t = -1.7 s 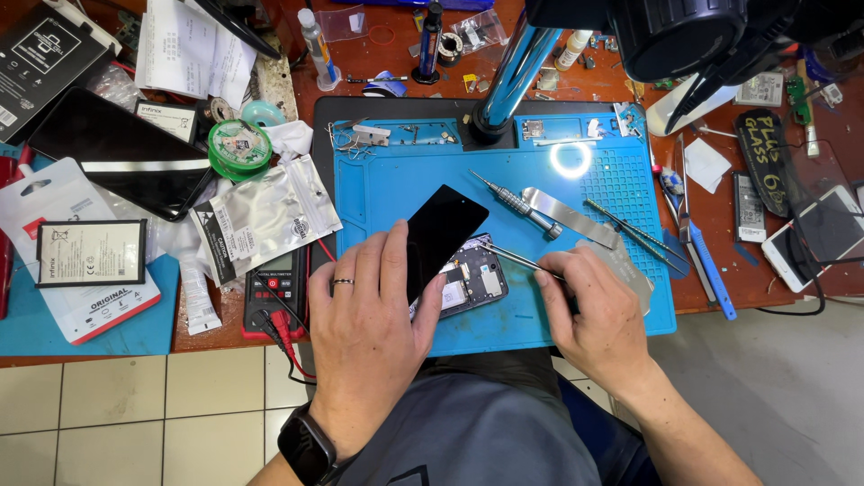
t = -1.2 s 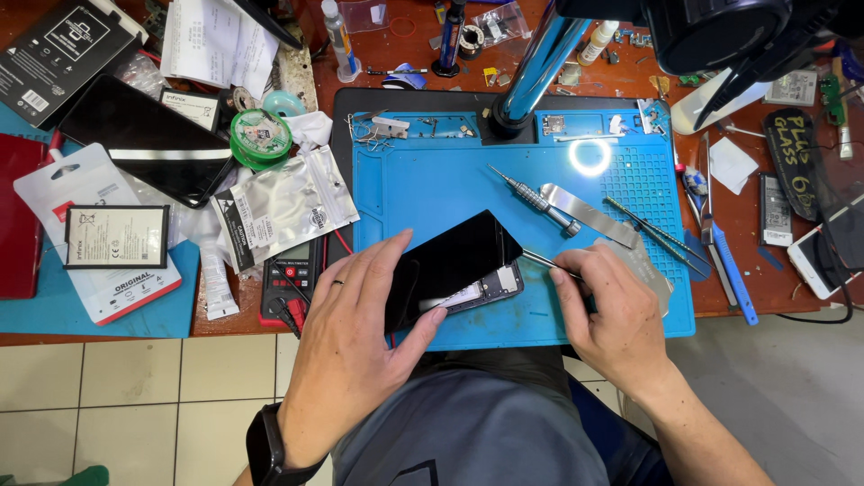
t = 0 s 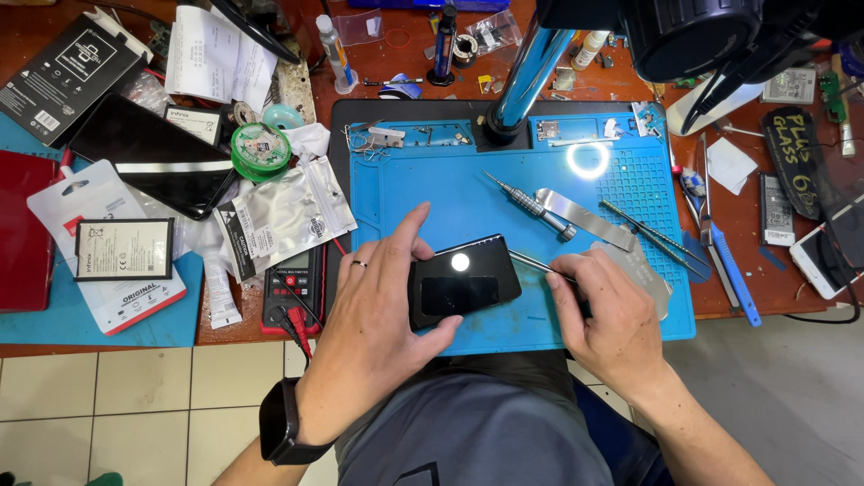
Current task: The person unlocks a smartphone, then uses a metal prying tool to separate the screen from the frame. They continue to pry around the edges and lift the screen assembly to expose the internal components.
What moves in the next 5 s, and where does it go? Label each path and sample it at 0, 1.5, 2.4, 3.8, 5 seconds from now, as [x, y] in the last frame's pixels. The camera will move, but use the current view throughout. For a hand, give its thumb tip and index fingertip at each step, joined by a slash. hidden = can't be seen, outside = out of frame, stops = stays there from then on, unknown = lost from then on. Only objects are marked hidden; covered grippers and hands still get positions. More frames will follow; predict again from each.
black phone screen panel: [459, 282] [446, 205] [422, 223] stops
opened phone frame with battery: [456, 294] [446, 286] [446, 286] [439, 293] [438, 283]
left hand: [457, 323]/[424, 210] [480, 226]/[450, 122] [428, 342]/[333, 234] [452, 315]/[319, 247] [452, 313]/[332, 234]

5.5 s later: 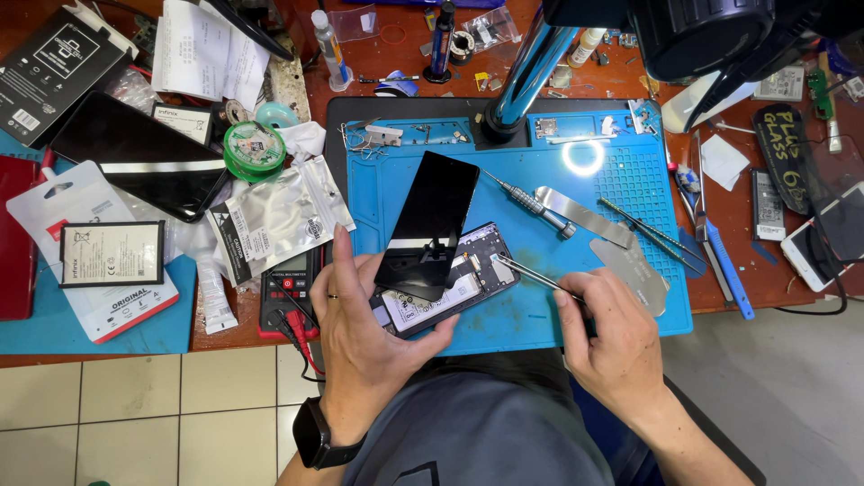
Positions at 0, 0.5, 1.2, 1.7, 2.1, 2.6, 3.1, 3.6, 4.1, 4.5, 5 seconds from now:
silver metal tweezers: [547, 281] [548, 294] [544, 297] [540, 297] [526, 311] [516, 289] [510, 269] [507, 264] [518, 263] [529, 262] [541, 290]
right hand: [563, 292]/[561, 292] [564, 305]/[563, 304] [559, 308]/[558, 309] [552, 311]/[553, 304] [542, 321]/[541, 318] [536, 302]/[534, 300] [526, 283]/[525, 280] [522, 275]/[521, 273] [531, 274]/[530, 272] [545, 275]/[544, 277] [559, 306]/[555, 305]

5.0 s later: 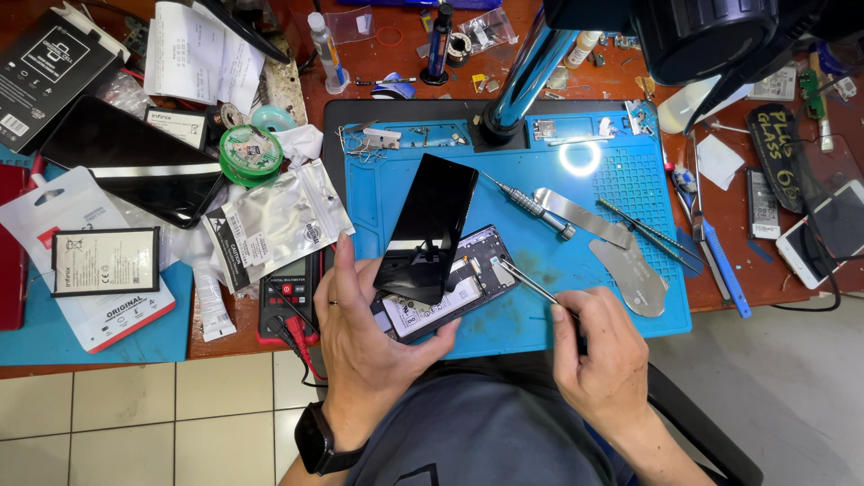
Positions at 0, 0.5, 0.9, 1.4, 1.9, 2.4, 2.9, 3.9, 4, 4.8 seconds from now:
black phone screen panel: [427, 228] [427, 229] [427, 229] [428, 229] [428, 229] [428, 228] [427, 228] [420, 234] [407, 238] [395, 245]
opened phone frame with battery: [441, 288] [442, 288] [441, 288] [444, 286] [443, 286] [443, 287] [443, 287] [439, 292] [428, 297] [425, 301]
silver metal tweezers: [543, 292] [529, 306] [522, 278] [526, 265] [538, 281] [531, 306] [525, 278] [524, 307] [526, 301] [564, 262]
left hand: [453, 315]/[338, 247] [455, 316]/[342, 246] [455, 318]/[349, 243] [455, 317]/[344, 245] [454, 317]/[350, 244] [455, 317]/[351, 249] [454, 317]/[350, 245] [454, 320]/[352, 247] [450, 320]/[341, 253] [453, 324]/[354, 257]
right hand: [561, 307]/[557, 307] [546, 322]/[546, 319] [540, 294]/[539, 291] [538, 278]/[537, 278] [556, 297]/[554, 296] [548, 323]/[549, 319] [544, 293]/[543, 291] [548, 326]/[546, 325] [548, 316]/[545, 313] [578, 274]/[591, 270]

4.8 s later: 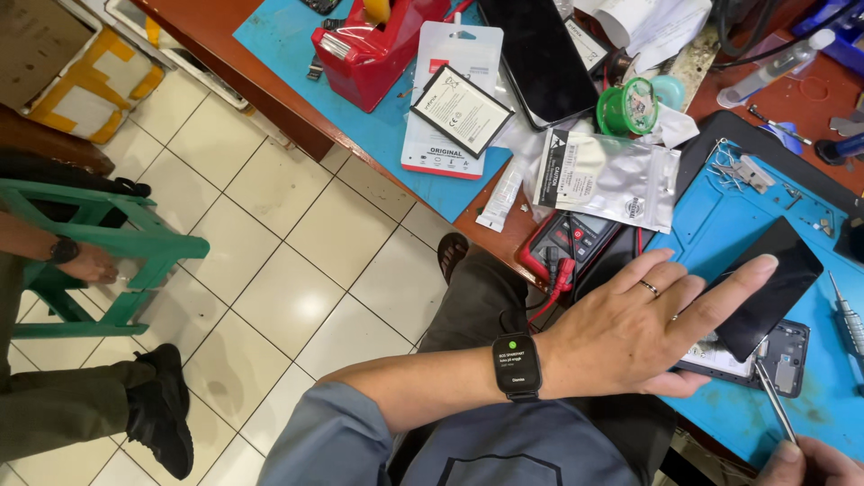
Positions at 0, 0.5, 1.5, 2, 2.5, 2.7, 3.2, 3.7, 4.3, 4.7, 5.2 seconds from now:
black phone screen panel: [759, 288] [770, 299] [785, 294] [798, 293] [791, 301] [793, 301] [795, 302] [817, 315] [838, 326] outside outside
opened phone frame with battery: [740, 355] [750, 364] [749, 357] [763, 354] [755, 361] [758, 361] [759, 363] [774, 373] [786, 387] [834, 417] [834, 417]
silver metal tweezers: [780, 409] [795, 417] [808, 440] [846, 430] [845, 403] [834, 400] [852, 463] outside outside outside outside
left hand: [701, 385]/[756, 276] [710, 399]/[781, 287] [720, 381]/[768, 270] [722, 378]/[770, 264] [721, 383]/[764, 272] [726, 385]/[763, 274] [715, 386]/[757, 267] [719, 414]/[752, 264] [725, 394]/[768, 259] [863, 443]/outside unknown
right hand: [792, 432]/[806, 439] [806, 443]/[825, 451] [813, 468]/[805, 459] [851, 462]/[842, 458] [848, 431]/[835, 429] [836, 426]/[827, 424] outside outside outside outside outside

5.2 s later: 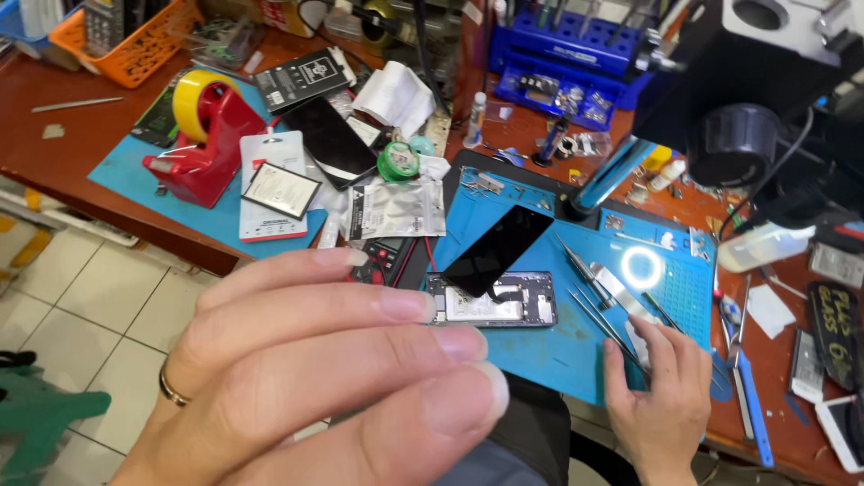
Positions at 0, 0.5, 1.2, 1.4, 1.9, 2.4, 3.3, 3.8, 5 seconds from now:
black phone screen panel: [497, 251] [497, 251] [460, 224] [459, 227] [476, 264] [465, 278] [469, 263] stops
left hand: [425, 450]/[379, 315] [330, 377]/[329, 366] [488, 257]/[431, 204] [480, 258]/[430, 218] [470, 301]/[464, 248] [460, 320]/[452, 263] [468, 306]/[442, 256] stops
right hand: [607, 343]/[634, 321] [575, 320]/[597, 287] [611, 318]/[647, 284] [611, 311]/[646, 276] [590, 299]/[617, 267] [559, 292]/[583, 256] [533, 305]/[532, 286] [529, 308]/[530, 300] [531, 305]/[541, 296]

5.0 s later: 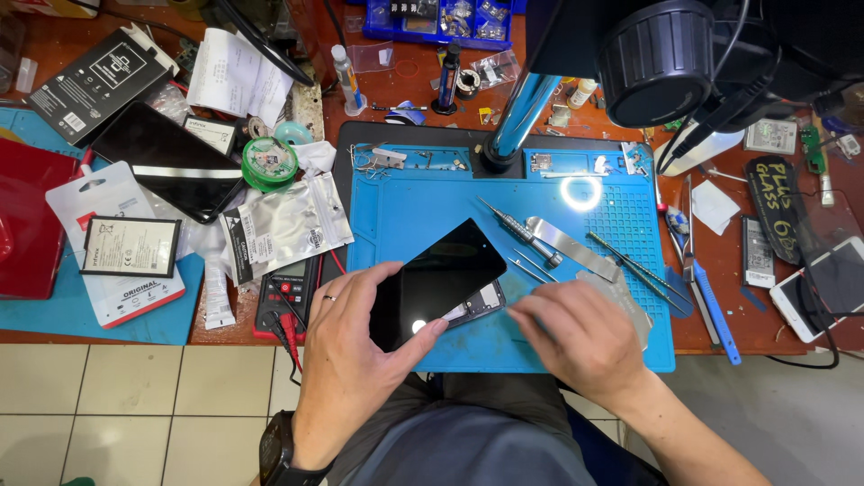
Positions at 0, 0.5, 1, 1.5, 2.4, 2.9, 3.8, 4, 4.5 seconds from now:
silver metal tweezers: [535, 269] [535, 269] [535, 269] [535, 269] [571, 284] [598, 308] [546, 237] [543, 235] [515, 229]
left hand: [438, 321]/[397, 267] [438, 321]/[396, 269] [439, 322]/[396, 270] [438, 323]/[399, 272] [443, 320]/[400, 269] [446, 318]/[398, 261] [446, 315]/[386, 261] stops
right hand: [508, 315]/[519, 304] [524, 276]/[524, 269] [541, 280]/[514, 259] [590, 293]/[511, 271] [579, 282]/[579, 277] [600, 325]/[598, 306] [534, 246]/[528, 252] [532, 245]/[527, 250] [507, 242]/[516, 252]

